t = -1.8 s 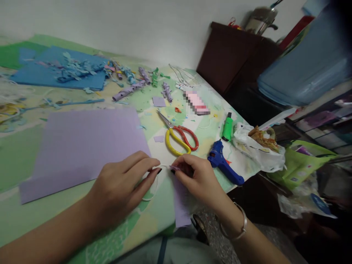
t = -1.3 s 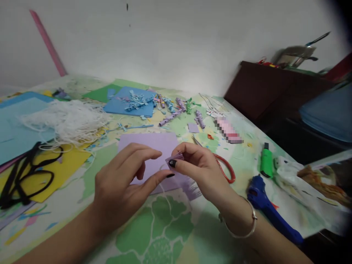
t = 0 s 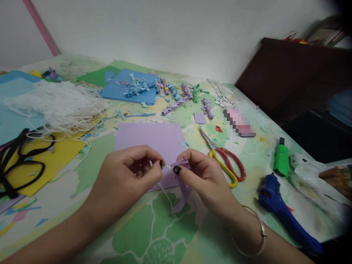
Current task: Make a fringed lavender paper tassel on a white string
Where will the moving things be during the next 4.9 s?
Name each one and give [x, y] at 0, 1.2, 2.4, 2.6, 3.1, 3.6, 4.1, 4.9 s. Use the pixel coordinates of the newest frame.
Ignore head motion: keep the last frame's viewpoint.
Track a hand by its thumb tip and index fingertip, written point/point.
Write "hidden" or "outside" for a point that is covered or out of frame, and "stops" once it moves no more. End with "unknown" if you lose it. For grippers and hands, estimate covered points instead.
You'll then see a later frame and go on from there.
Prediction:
fringed lavender paper strip: [182, 185] [167, 175] [161, 164] [159, 160] [156, 157] [163, 149] [165, 151] [166, 151]
short white string: [164, 180] [165, 151] [155, 142] [153, 138] [147, 132] [150, 137] [153, 140] [151, 140]
scissors with red and yellow handles: [219, 156] [219, 156] [217, 154] [219, 148] [225, 166] [211, 176] [205, 177] [204, 178]
left hand: [160, 163]/[164, 169] [156, 156]/[162, 158] [158, 147]/[149, 149] [157, 151]/[147, 151] [154, 146]/[144, 147] [153, 155]/[145, 153] [159, 159]/[148, 160] [158, 160]/[146, 159]
right hand: [176, 171]/[178, 170] [187, 157]/[187, 147] [220, 165]/[224, 154] [218, 155]/[224, 143] [256, 166]/[206, 173] [220, 196]/[199, 194] [209, 205]/[196, 192] [206, 206]/[194, 194]

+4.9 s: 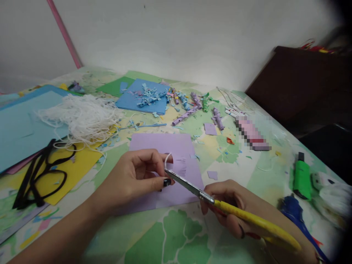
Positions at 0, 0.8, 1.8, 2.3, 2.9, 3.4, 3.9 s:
fringed lavender paper strip: [178, 167] [179, 168] [171, 166] [170, 166] [166, 163] [169, 167] [181, 189]
short white string: [166, 159] [166, 159] [174, 167] [179, 171] [174, 155] [177, 160] [191, 193]
scissors with red and yellow handles: [221, 206] [221, 205] [240, 204] [232, 204] [240, 170] [233, 170] [242, 171]
left hand: [173, 180]/[161, 180] [172, 180]/[162, 178] [149, 144]/[147, 148] [174, 171]/[173, 155] [165, 157]/[161, 147] [167, 163]/[163, 157] [173, 194]/[189, 198]
right hand: [225, 242]/[208, 219] [214, 235]/[208, 217] [257, 218]/[216, 216] [247, 206]/[208, 215] [226, 170]/[222, 165] [234, 161]/[232, 161] [198, 206]/[187, 207]

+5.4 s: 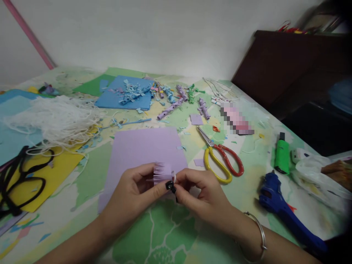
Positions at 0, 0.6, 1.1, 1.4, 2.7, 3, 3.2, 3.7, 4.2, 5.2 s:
fringed lavender paper strip: [164, 174] [163, 171] [163, 171] [162, 170] [168, 189] [175, 185] [187, 167] [188, 162] [181, 171] [161, 169]
short white string: [173, 176] [176, 176] [175, 177] [177, 178] [184, 206] hidden hidden hidden hidden [177, 179]
left hand: [175, 185]/[175, 181] [173, 180]/[172, 181] [178, 181]/[169, 186] [176, 176]/[170, 180] [180, 220]/[181, 202] [184, 217]/[181, 209] [183, 216]/[177, 202] [172, 187]/[170, 187] [176, 177]/[171, 172] [157, 160]/[151, 157]
right hand: [174, 188]/[172, 195] [174, 190]/[172, 190] [174, 191]/[174, 194] [181, 173]/[186, 182] [175, 188]/[176, 179] [182, 175]/[185, 172] [196, 155]/[196, 155] [196, 153]/[197, 152] [185, 163]/[189, 162] [183, 187]/[170, 172]

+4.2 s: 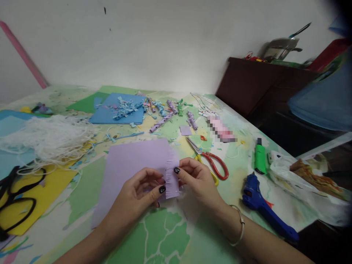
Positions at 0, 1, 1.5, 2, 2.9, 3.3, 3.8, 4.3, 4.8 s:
fringed lavender paper strip: [172, 179] [153, 178] [169, 180] [165, 179] [163, 178] [157, 175] [153, 169] stops
short white string: hidden [168, 186] [174, 189] [179, 192] [177, 178] [178, 178] [180, 181] [169, 190] hidden
left hand: [167, 183]/[163, 180] [149, 170]/[145, 168] [148, 176]/[152, 168] [169, 205]/[176, 181] [167, 205]/[170, 182] [167, 203]/[170, 181] [162, 196]/[167, 186] [162, 195]/[166, 193] [164, 196]/[167, 190]
right hand: [174, 170]/[178, 169] [174, 192]/[162, 179] [182, 179]/[171, 172] [178, 178]/[179, 176] [185, 176]/[174, 175] [189, 169]/[183, 164] [191, 169]/[185, 164] [172, 189]/[168, 189] [172, 185]/[168, 190]

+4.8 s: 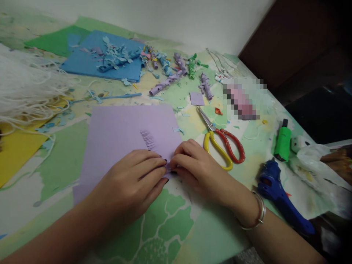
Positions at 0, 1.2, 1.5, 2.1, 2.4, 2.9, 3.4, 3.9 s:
fringed lavender paper strip: [153, 145] [155, 145] [155, 145] [162, 143] [163, 145] [166, 144] [160, 143] [160, 142]
short white string: hidden [176, 164] [176, 166] [170, 165] stops
left hand: [167, 178]/[170, 172] [167, 174]/[171, 173] [165, 173]/[170, 171] [166, 169]/[173, 166] [163, 175]/[167, 171] [164, 174]/[168, 173] [162, 168]/[167, 168] [162, 167]/[169, 168]
right hand: [176, 165]/[171, 170] [179, 164]/[173, 167] [182, 159]/[176, 161] [175, 164]/[173, 168] [175, 164]/[172, 169] [175, 166]/[171, 167] [171, 166]/[169, 166] [168, 168]/[162, 170]

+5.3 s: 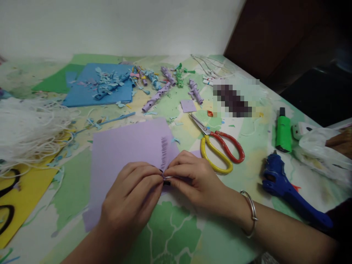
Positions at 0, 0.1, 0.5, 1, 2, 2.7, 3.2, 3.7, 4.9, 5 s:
fringed lavender paper strip: [167, 155] [168, 154] [171, 154] [169, 157] [163, 161] [155, 167] [155, 171] [159, 174] [160, 179] [160, 180]
short white string: [168, 177] [168, 177] [169, 176] [170, 178] [171, 177] [174, 179] [185, 183] [189, 181] [186, 180] [185, 181]
blue hot glue gun: [286, 186] [286, 186] [286, 186] [286, 186] [286, 186] [286, 186] [286, 189] [269, 221] [236, 242] [232, 239]
left hand: [161, 180]/[169, 182] [161, 180]/[169, 182] [160, 183]/[172, 182] [154, 184]/[162, 179] [157, 176]/[148, 153] [156, 179]/[147, 154] [159, 186]/[150, 162] [163, 187]/[156, 168] [159, 192]/[161, 181] [157, 192]/[162, 182]
right hand: [168, 178]/[161, 182] [168, 178]/[161, 182] [170, 176]/[162, 181] [170, 178]/[162, 182] [170, 177]/[162, 180] [179, 189]/[174, 179] [284, 199]/[285, 179] [267, 232]/[271, 204] [235, 257]/[253, 256] [233, 255]/[250, 253]

